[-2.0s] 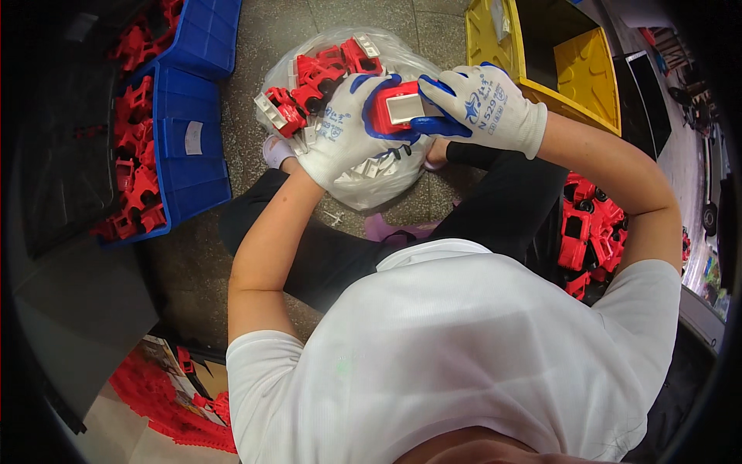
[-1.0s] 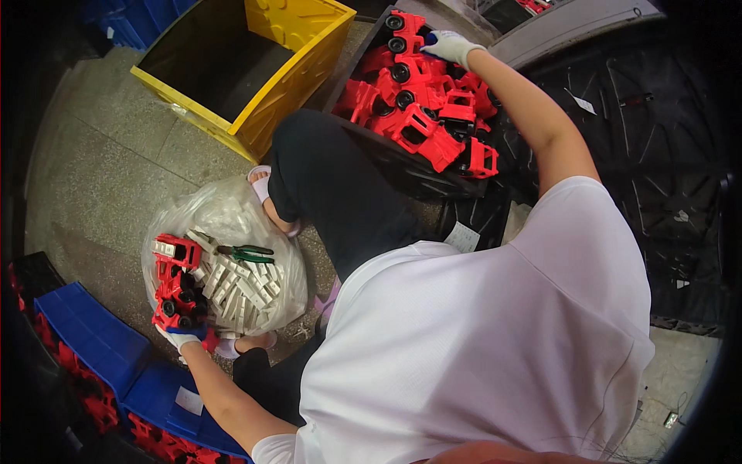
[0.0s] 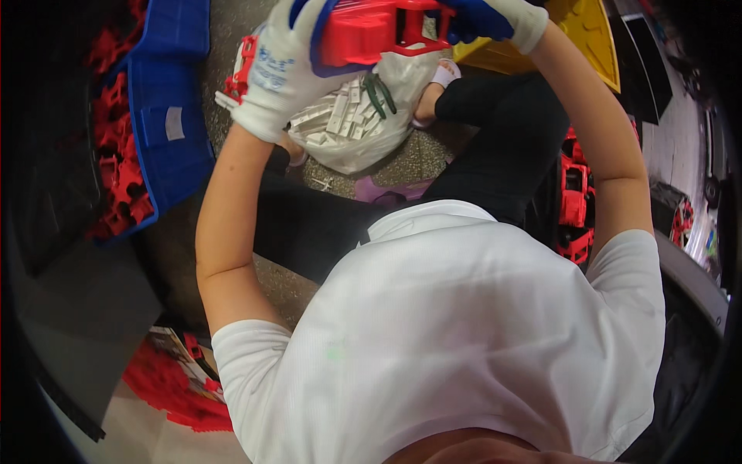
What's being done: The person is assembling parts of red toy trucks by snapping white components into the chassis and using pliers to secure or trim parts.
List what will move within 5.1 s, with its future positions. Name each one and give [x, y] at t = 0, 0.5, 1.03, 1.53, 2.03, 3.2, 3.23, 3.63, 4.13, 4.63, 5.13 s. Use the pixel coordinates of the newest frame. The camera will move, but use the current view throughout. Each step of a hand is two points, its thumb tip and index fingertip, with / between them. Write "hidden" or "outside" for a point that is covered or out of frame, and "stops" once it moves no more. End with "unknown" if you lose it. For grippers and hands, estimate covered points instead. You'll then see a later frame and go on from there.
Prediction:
red toy truck: [377, 29] [186, 67] [297, 76] [379, 86] [389, 98] [384, 98] [386, 98] [380, 96] [375, 99] [367, 81] [351, 55]
white plastic ladder piece: hidden hidden [327, 37] [372, 49] [390, 61] [377, 54] [379, 53] [372, 53] [360, 51] [364, 72] [344, 37]
left hand: [377, 56]/outside [171, 72]/[176, 55] [277, 88]/[262, 63] [366, 92]/[351, 49] [380, 99]/[365, 60] [374, 99]/[363, 61] [374, 99]/[365, 63] [364, 95]/[362, 64] [362, 94]/[364, 64] [362, 103]/[358, 52] [344, 60]/[318, 39]
right hand: [442, 28]/[427, 7] [342, 72]/[350, 67] [322, 42]/[330, 38] [397, 52]/[387, 39] [412, 79]/[405, 62] [397, 67]/[385, 49] [396, 61]/[387, 52] [399, 78]/[389, 50] [391, 77]/[375, 51] [407, 101]/[375, 45] [393, 29]/[395, 2]

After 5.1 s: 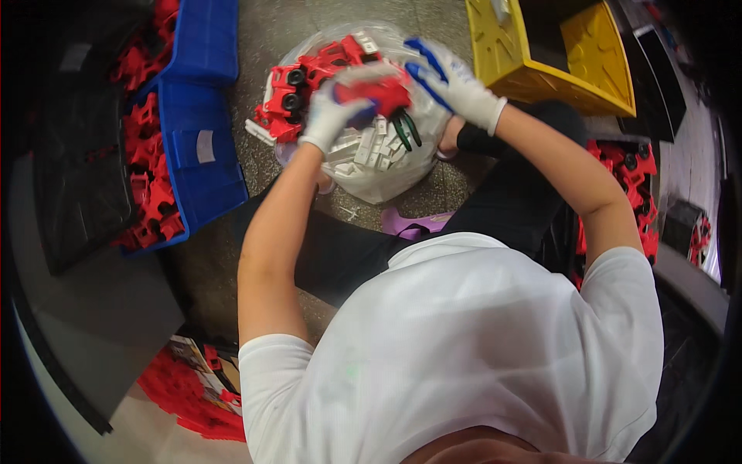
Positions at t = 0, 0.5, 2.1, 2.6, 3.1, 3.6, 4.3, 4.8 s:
red toy truck: [373, 93] [311, 51] hidden hidden hidden hidden [327, 59] [327, 59]
red toy truck: hidden [638, 154] [625, 142] [348, 90] [285, 103] [337, 126] [421, 136] [418, 139]
white plastic ladder piece: [365, 74] [308, 38] hidden hidden hidden hidden [336, 45] [336, 45]
white plastic ladder piece: hidden hidden hidden hidden hidden [371, 81] [428, 98] [413, 107]
left hand: [367, 99]/[340, 76] [325, 54]/[301, 46] [498, 94]/[494, 32] [348, 104]/[314, 53] [263, 93]/[246, 82] [323, 127]/[303, 95] [400, 150]/[389, 100] [399, 148]/[382, 101]
right hand: [412, 70]/[412, 41] [656, 172]/[663, 176] [664, 155]/[668, 135] [362, 77]/[345, 63] [368, 110]/[383, 115] [374, 90]/[386, 90] [441, 114]/[426, 80] [435, 112]/[433, 95]

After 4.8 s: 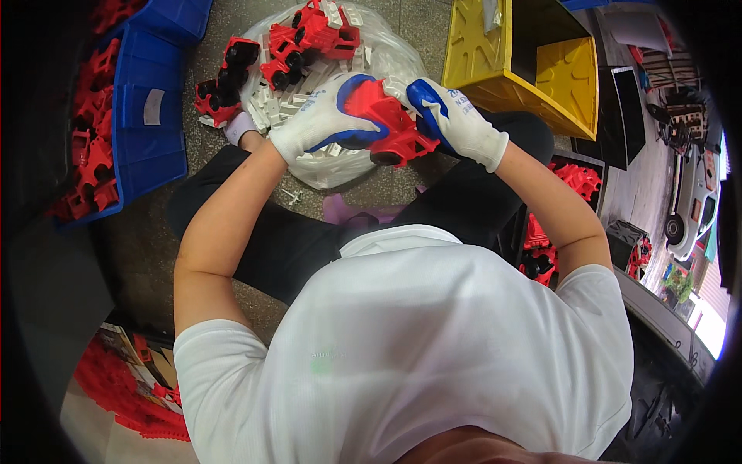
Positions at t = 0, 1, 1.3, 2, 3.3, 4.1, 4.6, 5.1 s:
red toy truck: [391, 124] [370, 114] [376, 131] [394, 135] [374, 198] [373, 159] [331, 136] [246, 75]
white plastic ladder piece: [398, 90] [378, 94] [377, 123] [402, 119] [373, 152] [389, 162] hidden hidden
left hand: [377, 128]/[367, 78] [365, 128]/[373, 76] [377, 152]/[401, 101] [386, 157]/[389, 101] [368, 193]/[375, 166] [378, 185]/[397, 137] [331, 131]/[323, 100] [241, 69]/[261, 75]
right hand: [422, 99]/[420, 84] [393, 122]/[397, 89] [399, 154]/[397, 114] [429, 140]/[420, 109] [397, 178]/[384, 155] [411, 183]/[414, 151] [395, 128]/[396, 92] [602, 191]/[605, 193]

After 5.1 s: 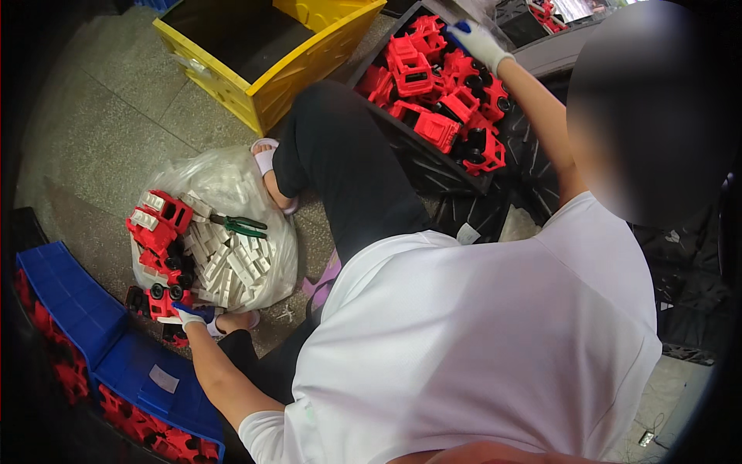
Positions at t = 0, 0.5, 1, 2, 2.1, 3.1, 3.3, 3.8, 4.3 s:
red toy truck: [168, 300] hidden hidden hidden hidden [170, 323] stops
red toy truck: [427, 35] [418, 39] [312, 55] [152, 371] [149, 369] [260, 276] [299, 280] [310, 271] [306, 274]
white plastic ladder piece: hidden hidden hidden hidden [246, 275] [226, 271] [260, 259] [271, 249] [267, 254]
left hand: [161, 306]/[172, 295] [146, 281]/[156, 272] [160, 276]/[143, 251] [163, 386]/[149, 385] [153, 374]/[141, 368] [256, 298]/[224, 269] [280, 295]/[259, 267] [294, 281]/[280, 260] [286, 286]/[276, 262]
right hand: [437, 28]/[443, 23] [410, 44]/[419, 32] [361, 30]/[338, 1] [221, 286]/[239, 291] [227, 274]/[235, 277] [241, 262]/[223, 250] [280, 256]/[259, 247] [291, 248]/[275, 244] [291, 254]/[274, 240]

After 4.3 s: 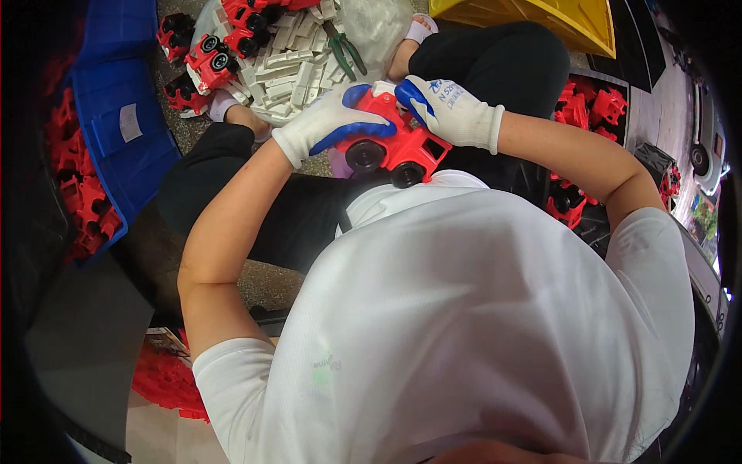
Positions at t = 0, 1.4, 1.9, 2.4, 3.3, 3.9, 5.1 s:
red toy truck: [392, 139] [284, 19] [308, 49] stops
red toy truck: hidden hidden [613, 113] [540, 30] [159, 97] hidden [231, 40]
white plastic ladder piece: [386, 89] [259, 10] hidden hidden hidden hidden hidden
white plastic ladder piece: hidden hidden hidden hidden hidden [327, 72] outside
left hand: [387, 127]/[387, 102] [264, 32]/[227, 24] [240, 6]/[240, 6] [302, 6]/outside [132, 83]/[130, 68] [133, 81]/[127, 61] [185, 84]/[189, 41]
right hand: [409, 111]/[403, 87] [535, 13]/outside [604, 109]/[612, 116] [589, 64]/[579, 32] [300, 111]/[288, 109] [328, 81]/[325, 71] outside

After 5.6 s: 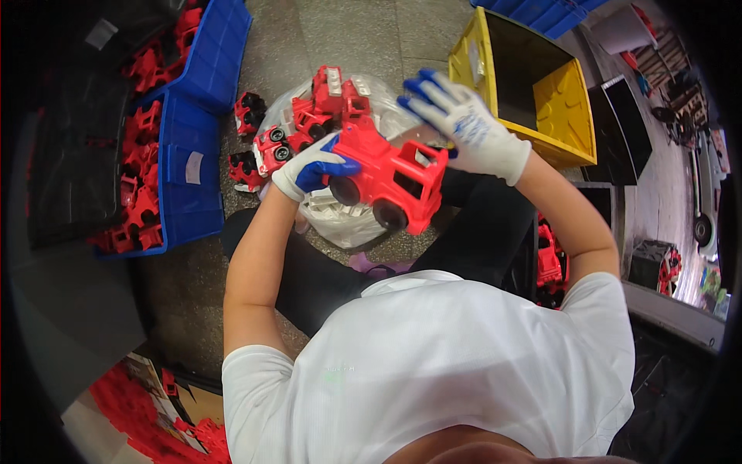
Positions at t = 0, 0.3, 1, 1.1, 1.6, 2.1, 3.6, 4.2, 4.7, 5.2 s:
red toy truck: [386, 174] [416, 197] [438, 228] [442, 230] [446, 232] [438, 231] [272, 131] [292, 123] hidden hidden
red toy truck: hidden hidden hidden hidden hidden hidden [592, 237] [595, 264] [610, 252] [427, 183]
white plastic ladder piece: [415, 128] [432, 141] [451, 200] [453, 199] [452, 201] [441, 198] [250, 125] hidden hidden hidden
left hand: [354, 166]/[372, 132] [392, 196]/[404, 157] [427, 236]/[429, 198] [433, 237]/[433, 200] [441, 236]/[436, 206] [434, 229]/[433, 204] [262, 139]/[269, 137] [298, 129]/[294, 106] [306, 99]/[308, 89] [388, 150]/[404, 128]
right hand: [431, 142]/[406, 98] [448, 163]/[443, 132] [467, 213]/[464, 191] [470, 214]/[468, 191] [464, 207]/[458, 203] [455, 216]/[455, 193] [610, 166]/[610, 167] [582, 274]/[582, 278] [623, 268]/[624, 253] [508, 200]/[485, 176]

